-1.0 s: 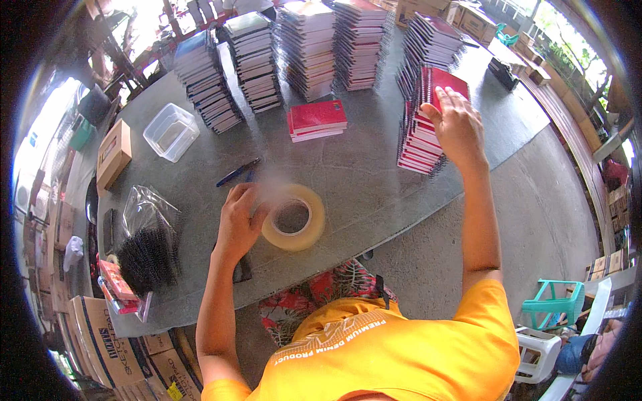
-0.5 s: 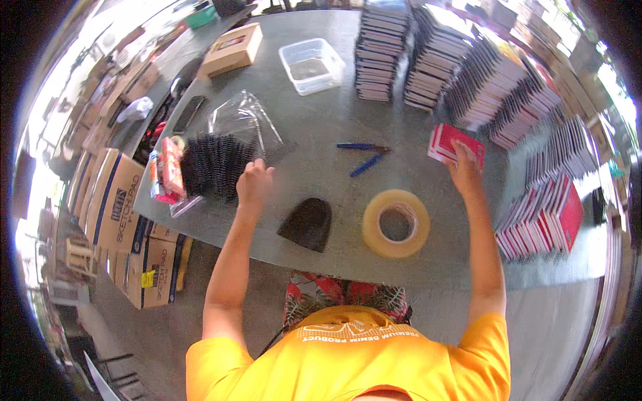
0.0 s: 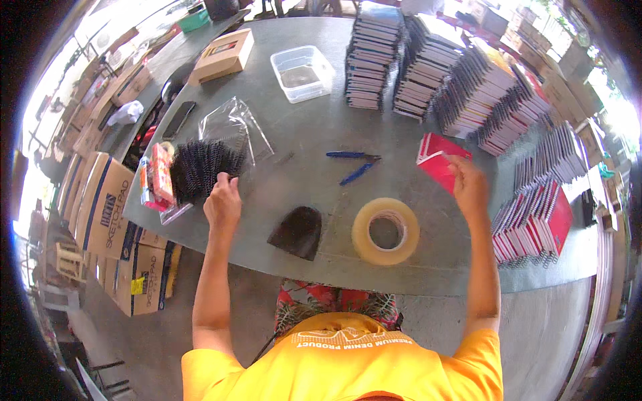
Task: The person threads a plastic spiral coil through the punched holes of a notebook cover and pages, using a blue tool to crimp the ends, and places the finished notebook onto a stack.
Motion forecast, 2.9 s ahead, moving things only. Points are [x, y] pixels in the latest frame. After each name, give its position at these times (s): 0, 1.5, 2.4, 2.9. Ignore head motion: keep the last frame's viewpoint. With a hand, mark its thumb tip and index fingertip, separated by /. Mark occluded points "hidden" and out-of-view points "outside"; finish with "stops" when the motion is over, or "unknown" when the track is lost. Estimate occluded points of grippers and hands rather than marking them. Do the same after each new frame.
red notebook: [441, 170] [398, 220] [391, 215] [392, 217]
black spiral coil: hidden [353, 208] [335, 189] [381, 206]
dark rounded rubber pad: [297, 233] [297, 233] [306, 231] [344, 191]
left hand: [235, 179]/[227, 180] [355, 216]/[352, 204] [297, 232]/[300, 208] [341, 190]/[349, 170]
right hand: [451, 174]/[446, 161] [380, 219]/[368, 203] [407, 213]/[411, 199] [399, 221]/[396, 209]

